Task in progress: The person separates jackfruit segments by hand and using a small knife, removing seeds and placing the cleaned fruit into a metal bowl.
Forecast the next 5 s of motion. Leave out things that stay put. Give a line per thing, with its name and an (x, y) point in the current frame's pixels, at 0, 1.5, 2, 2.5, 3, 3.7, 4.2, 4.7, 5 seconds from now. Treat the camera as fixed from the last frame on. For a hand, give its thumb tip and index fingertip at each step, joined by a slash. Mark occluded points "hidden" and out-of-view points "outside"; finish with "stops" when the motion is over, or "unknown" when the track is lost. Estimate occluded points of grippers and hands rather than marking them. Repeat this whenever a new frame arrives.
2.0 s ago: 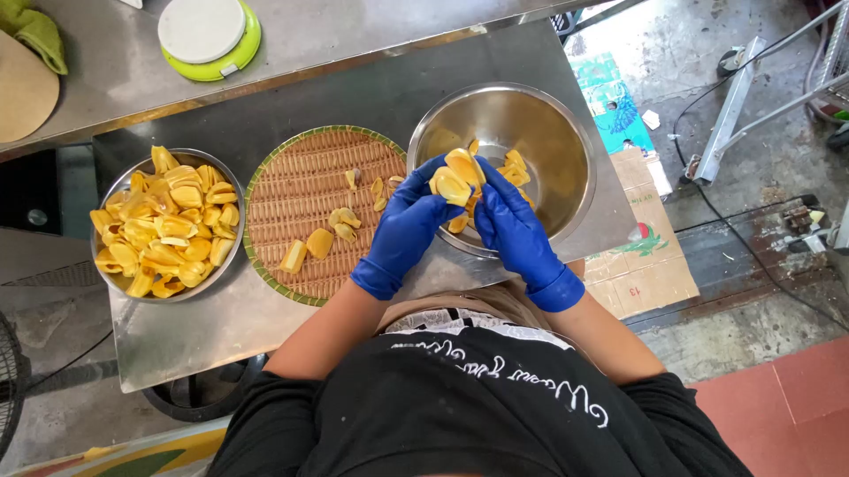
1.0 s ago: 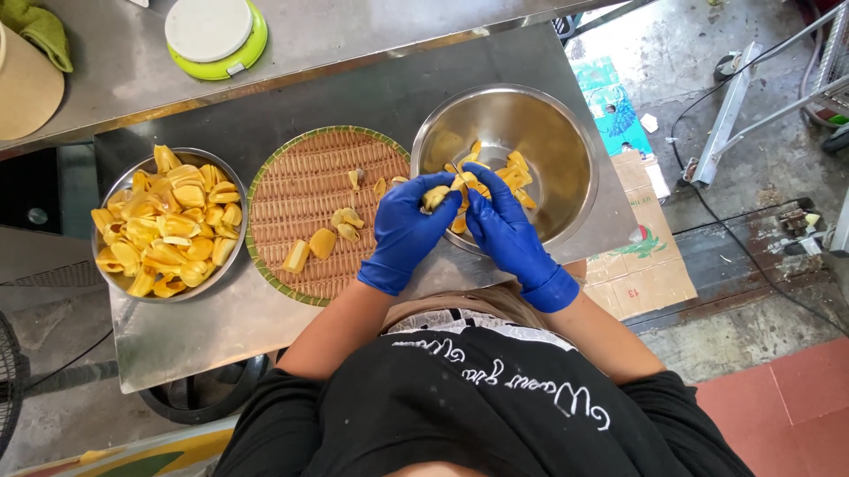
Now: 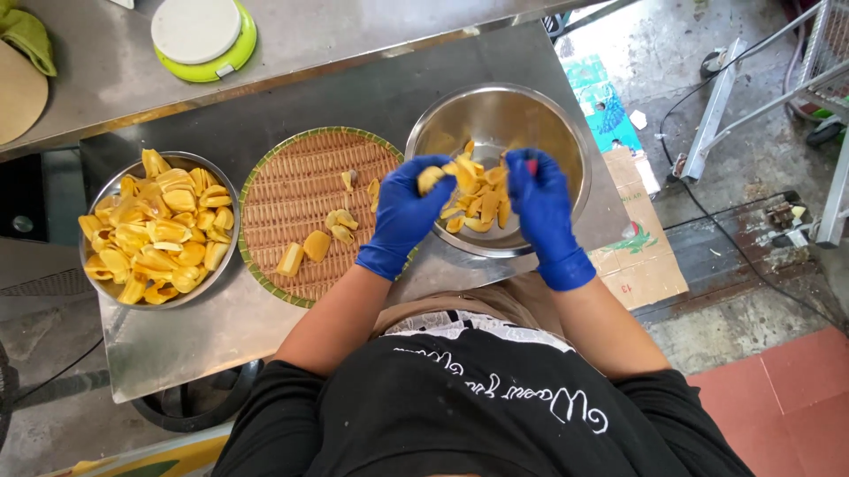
small red-handled knife: (529, 164) (440, 171) (425, 141) (380, 184) (375, 192) (402, 184) (427, 193) (507, 164) (459, 158)
yellow jackfruit segment: (442, 175) (410, 169) (350, 175) (346, 182) (345, 190) (367, 185) (418, 179) (450, 179) (425, 169)
left hand: (452, 180)/(450, 164) (396, 184)/(365, 141) (322, 180)/(314, 158) (330, 195)/(297, 162) (327, 197)/(300, 168) (350, 189)/(317, 144) (412, 184)/(405, 178) (449, 184)/(445, 168) (422, 176)/(421, 155)
right hand: (509, 158)/(509, 157) (416, 186)/(424, 163) (415, 153)/(400, 160) (351, 200)/(359, 166) (365, 196)/(373, 194) (379, 196)/(382, 179) (440, 201)/(426, 164) (497, 158)/(494, 152) (471, 172)/(473, 141)

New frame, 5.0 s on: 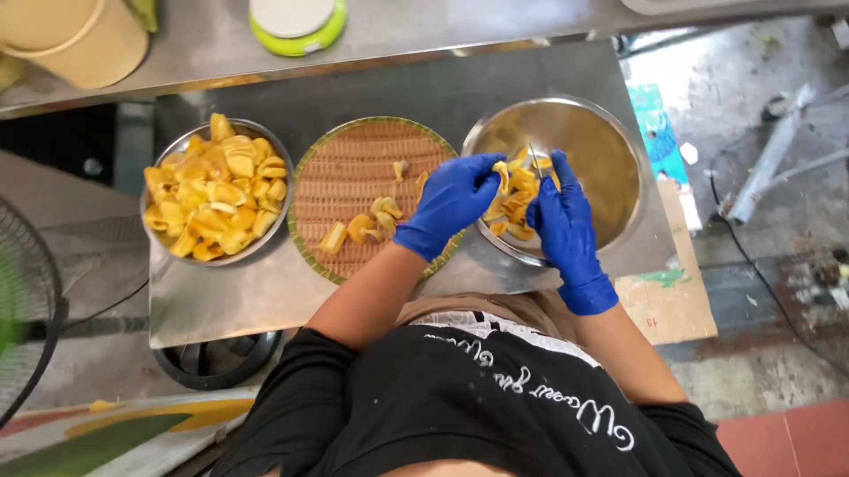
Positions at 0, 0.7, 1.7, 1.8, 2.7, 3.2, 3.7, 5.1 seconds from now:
small red-handled knife: (537, 168) hidden (496, 216) (499, 217) hidden hidden hidden (526, 203)
yellow jackfruit segment: (359, 227) hidden (473, 180) (479, 183) (464, 193) (474, 182) (494, 189) (509, 187)
left hand: (498, 178)/(501, 158) (389, 224)/(400, 194) (461, 197)/(466, 167) (466, 199)/(471, 168) (472, 193)/(479, 173) (470, 187)/(479, 170) (474, 205)/(488, 182) (505, 193)/(501, 177)
right hand: (547, 184)/(554, 154) (498, 235)/(494, 205) (505, 218)/(491, 182) (507, 217)/(495, 180) (503, 210)/(499, 169) (493, 219)/(489, 182) (520, 219)/(504, 186) (539, 221)/(526, 187)

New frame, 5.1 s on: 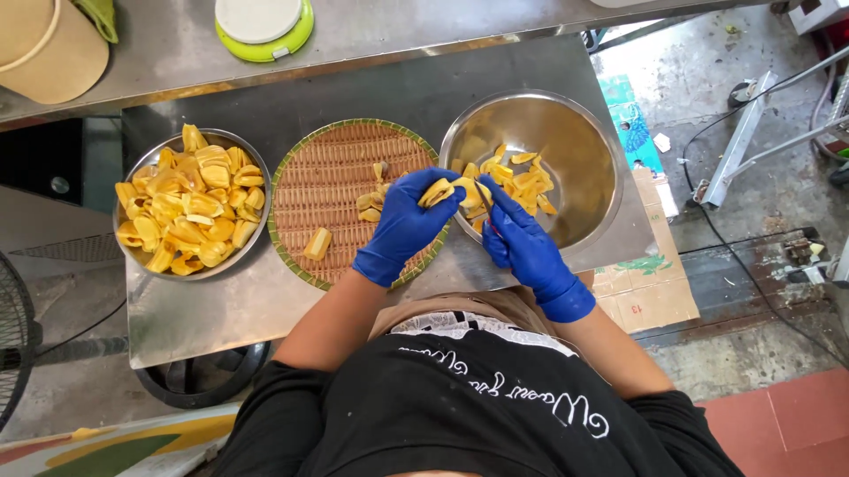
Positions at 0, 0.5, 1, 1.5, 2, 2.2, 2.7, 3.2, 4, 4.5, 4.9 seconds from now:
small red-handled knife: (486, 203) (510, 185) (534, 168) (557, 152) (492, 181) (465, 194) (397, 218) hidden hidden hidden hidden
yellow jackfruit segment: (451, 192) (460, 197) (476, 206) (494, 170) (460, 180) (432, 190) (379, 234) (356, 219) (448, 188) (458, 183) (453, 177)
left hand: (462, 196)/(458, 180) (476, 205)/(469, 185) (490, 209)/(482, 190) (502, 182)/(497, 145) (459, 192)/(474, 179) (433, 203)/(448, 193) (370, 250)/(379, 249) (365, 227)/(364, 212) (445, 194)/(448, 177) stops
right hand: (500, 219)/(484, 187) (494, 217)/(487, 179) (498, 201)/(498, 183) (564, 167)/(553, 161) (472, 195)/(471, 179) (445, 202)/(445, 186) (393, 236)/(390, 225) (397, 222)/(403, 197) (508, 167)/(507, 151) (471, 200)/(460, 168) (464, 199)/(454, 171)

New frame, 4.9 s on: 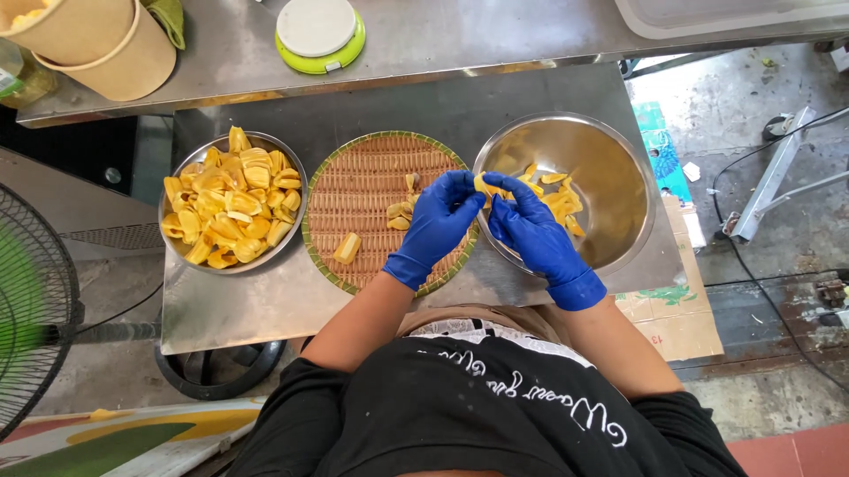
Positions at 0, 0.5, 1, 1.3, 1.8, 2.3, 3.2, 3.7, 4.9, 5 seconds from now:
small red-handled knife: hidden hidden hidden (557, 159) (567, 206) (417, 243) (413, 197) (432, 231) (426, 227) (422, 234)
yellow jackfruit segment: (486, 186) (487, 189) (488, 187) (474, 166) hidden hidden hidden hidden hidden hidden
yellow jackfruit segment: (348, 248) (348, 248) (348, 248) (348, 248) (350, 236) (353, 223) (408, 218) (408, 216) (425, 236) (418, 236)
left hand: (479, 199)/(476, 182) (483, 197)/(478, 186) (478, 190)/(475, 185) (477, 182)/(459, 151) (364, 234)/(349, 201) (348, 233)/(347, 205) (414, 237)/(403, 201) (415, 232)/(410, 202) (431, 240)/(431, 207) (428, 246)/(427, 209)
right hand: (496, 207)/(487, 180) (495, 205)/(487, 183) (508, 186)/(499, 173) (564, 176)/(549, 166) (544, 206)/(560, 186) (405, 251)/(403, 234) (428, 232)/(417, 199) (435, 251)/(426, 217) (431, 252)/(426, 218) (431, 249)/(422, 228)

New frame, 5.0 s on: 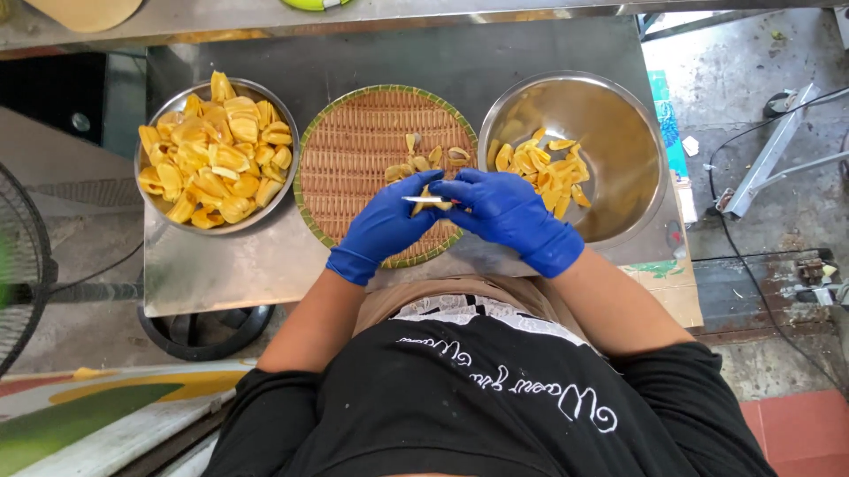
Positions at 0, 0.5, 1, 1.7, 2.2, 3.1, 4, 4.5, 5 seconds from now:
small red-handled knife: (434, 200) (437, 169) (432, 150) hidden hidden hidden hidden hidden hidden
yellow jackfruit segment: (430, 203) (418, 209) (400, 182) (516, 162) (527, 146) (532, 145) (542, 145) (566, 152) (617, 156)
left hand: (439, 214)/(440, 174) (412, 226)/(417, 201) (404, 187)/(400, 168) (518, 166)/(513, 152) (522, 155)/(519, 141) (518, 156)/(517, 141) (521, 153)/(521, 137) (531, 161)/(535, 154) (590, 164)/(593, 145)
right hand: (443, 217)/(434, 194) (429, 188)/(427, 170) (445, 162)/(432, 138) (536, 161)/(530, 143) (539, 170)/(533, 139) (537, 170)/(530, 138) (545, 175)/(544, 138) (549, 159)/(550, 144) (604, 165)/(603, 150)

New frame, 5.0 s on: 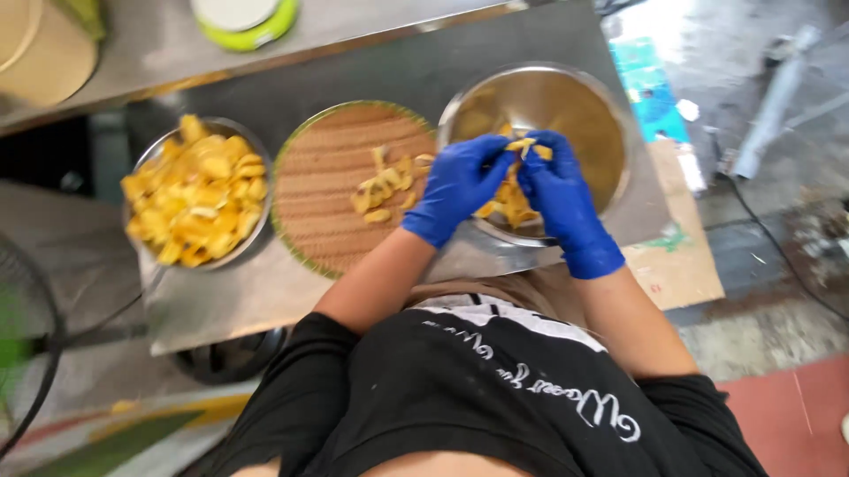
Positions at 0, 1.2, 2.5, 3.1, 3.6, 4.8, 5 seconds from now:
small red-handled knife: hidden (532, 183) (413, 247) (391, 183) (283, 172) (492, 201) (506, 200)
round woven bamboo tray: (358, 189) (358, 189) (311, 205) (298, 163) (181, 182) (142, 204) (142, 204)
shallow metal dish heaped with jackfruit: (198, 192) (198, 192) (140, 216) (138, 259) (169, 348) (343, 233) (343, 233)
left hand: (510, 158)/(510, 139) (393, 220)/(348, 163) (155, 277)/(173, 277) (152, 325)/(152, 318) (176, 431)/(166, 418) (246, 252)/(238, 248) (148, 104)/(52, 48)
right hand: (529, 154)/(526, 139) (508, 201)/(524, 151) (396, 258)/(411, 250) (381, 196)/(388, 169) (275, 185)/(276, 147) (488, 213)/(490, 174) (494, 212)/(504, 177)

